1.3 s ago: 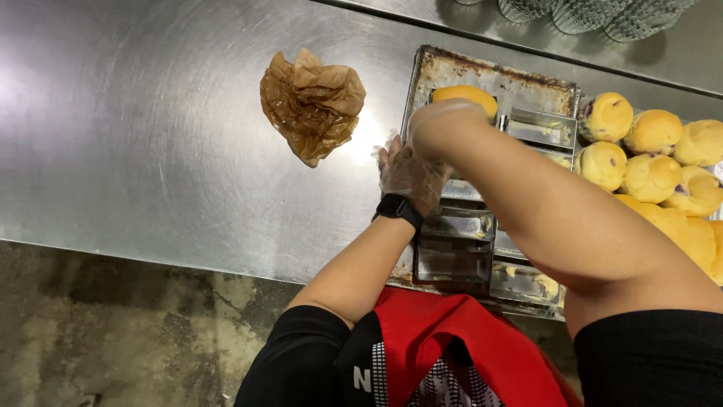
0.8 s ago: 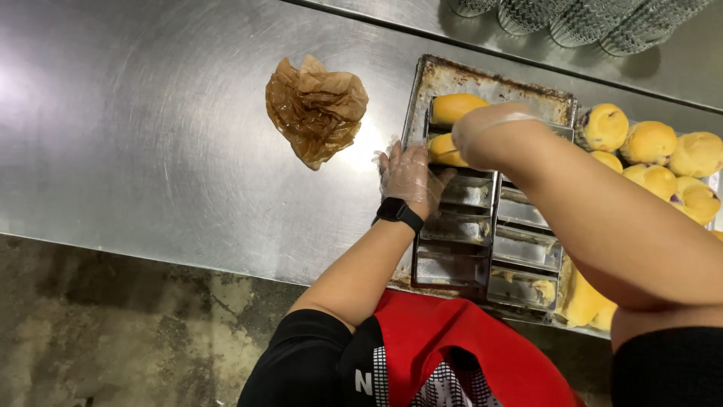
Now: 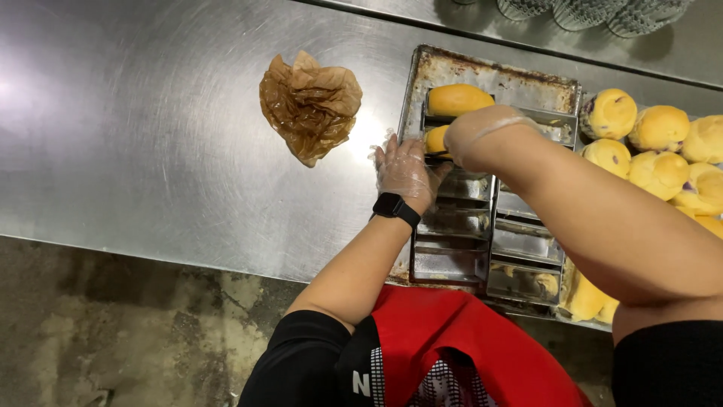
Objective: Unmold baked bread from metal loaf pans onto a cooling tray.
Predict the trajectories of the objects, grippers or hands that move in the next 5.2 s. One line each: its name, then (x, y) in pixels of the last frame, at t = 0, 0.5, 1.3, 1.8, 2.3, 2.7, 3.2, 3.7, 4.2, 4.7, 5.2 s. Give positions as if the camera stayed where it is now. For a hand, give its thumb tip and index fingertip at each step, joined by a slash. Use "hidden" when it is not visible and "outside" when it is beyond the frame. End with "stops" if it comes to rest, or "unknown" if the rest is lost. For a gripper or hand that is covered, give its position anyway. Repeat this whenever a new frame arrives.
oblong golden bread loaf: (445, 140) (481, 140) (467, 135) (461, 137) (501, 136) (602, 259) (644, 299) (612, 296) (612, 296) (612, 296) hidden
thin metal knife: hidden hidden (559, 165) (562, 161) (564, 158) (628, 218) (699, 285) (708, 267) (561, 130) hidden hidden
left hand: (450, 170)/(421, 141) (449, 169)/(423, 130) (482, 149)/(481, 109) (465, 135)/(482, 115) (508, 140)/(510, 129) (612, 282)/(647, 194) (543, 203)/(540, 117) (461, 173)/(466, 114) (491, 123)/(512, 60) (487, 123)/(491, 84) (485, 124)/(490, 86)
right hand: (467, 150)/(464, 154) (512, 155)/(514, 155) (527, 184)/(544, 181) (506, 141)/(489, 151) (556, 149)/(515, 161) (635, 254)/(635, 233) (649, 299)/(669, 301) (680, 281)/(678, 283) (586, 149)/(563, 128) (551, 99)/(554, 99) (526, 104)/(534, 103)

